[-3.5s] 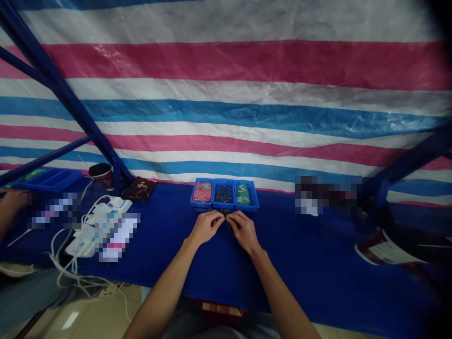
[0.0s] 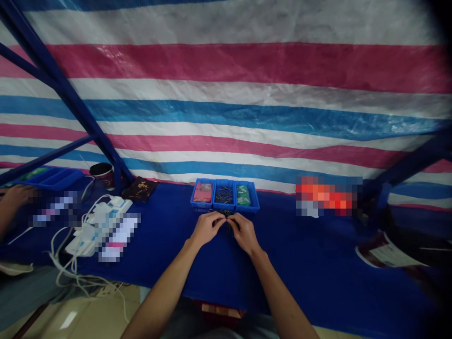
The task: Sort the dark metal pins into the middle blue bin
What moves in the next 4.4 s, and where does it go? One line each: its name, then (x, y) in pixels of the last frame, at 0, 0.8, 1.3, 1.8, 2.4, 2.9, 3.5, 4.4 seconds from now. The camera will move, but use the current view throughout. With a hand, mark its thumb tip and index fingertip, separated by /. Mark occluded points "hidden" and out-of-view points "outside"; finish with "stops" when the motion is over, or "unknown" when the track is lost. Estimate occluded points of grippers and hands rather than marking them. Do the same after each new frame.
dark metal pin: (227, 219) (227, 219) (226, 219) (226, 219) (225, 218) (225, 219) (227, 218) (240, 204)
right hand: (230, 219)/(226, 221) (231, 219)/(227, 222) (231, 219)/(226, 220) (230, 219)/(227, 222) (229, 220)/(224, 218) (230, 219)/(226, 224) (229, 218)/(231, 230) (242, 206)/(238, 205)

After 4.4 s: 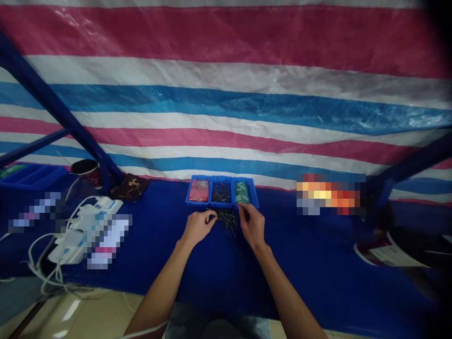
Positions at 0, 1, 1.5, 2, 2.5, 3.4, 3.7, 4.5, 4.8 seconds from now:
left hand: (216, 218)/(217, 216) (217, 219)/(218, 219) (222, 221)/(221, 221) (222, 221)/(225, 223) stops
right hand: (241, 207)/(237, 205) (226, 222)/(223, 219) (228, 222)/(223, 222) stops

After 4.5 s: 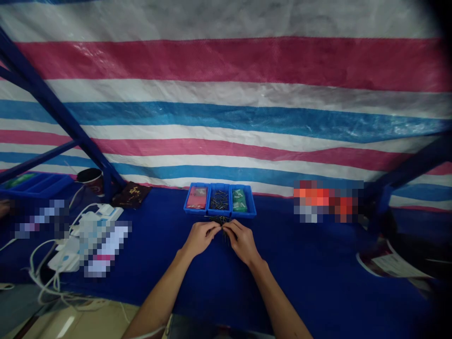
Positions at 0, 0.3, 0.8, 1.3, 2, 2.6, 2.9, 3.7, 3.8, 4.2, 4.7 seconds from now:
right hand: (227, 228)/(220, 226) (227, 228)/(221, 227) (226, 229)/(221, 228) (226, 228)/(222, 230) (225, 228)/(227, 237) (226, 229)/(221, 231) (226, 230)/(221, 230) (224, 230)/(220, 233) (224, 230)/(222, 236) (224, 228)/(224, 235) (225, 228)/(220, 230)

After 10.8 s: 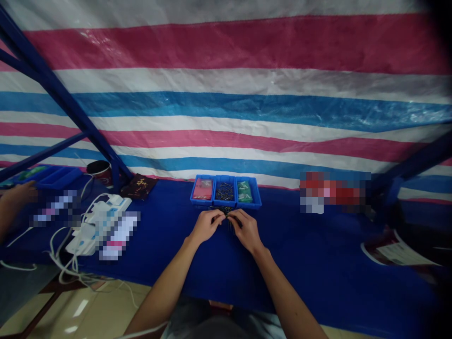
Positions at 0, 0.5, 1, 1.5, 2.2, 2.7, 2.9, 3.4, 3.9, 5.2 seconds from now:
dark metal pin: (227, 217) (228, 217) (233, 215) (239, 190) hidden hidden hidden hidden hidden hidden
left hand: (225, 216)/(225, 221) (225, 217)/(225, 221) (225, 216)/(225, 221) (224, 216)/(225, 217) (232, 234)/(231, 225) (231, 229)/(229, 223) (231, 228)/(229, 223) (231, 225)/(229, 222) (231, 223)/(230, 216) (228, 220)/(228, 220)
right hand: (231, 217)/(227, 215) (232, 216)/(230, 222) (235, 214)/(234, 221) (240, 192)/(238, 190) (238, 224)/(239, 226) (240, 227)/(240, 228) (240, 226)/(239, 228) (242, 221)/(241, 222) (237, 221)/(234, 222) (233, 221)/(230, 219)

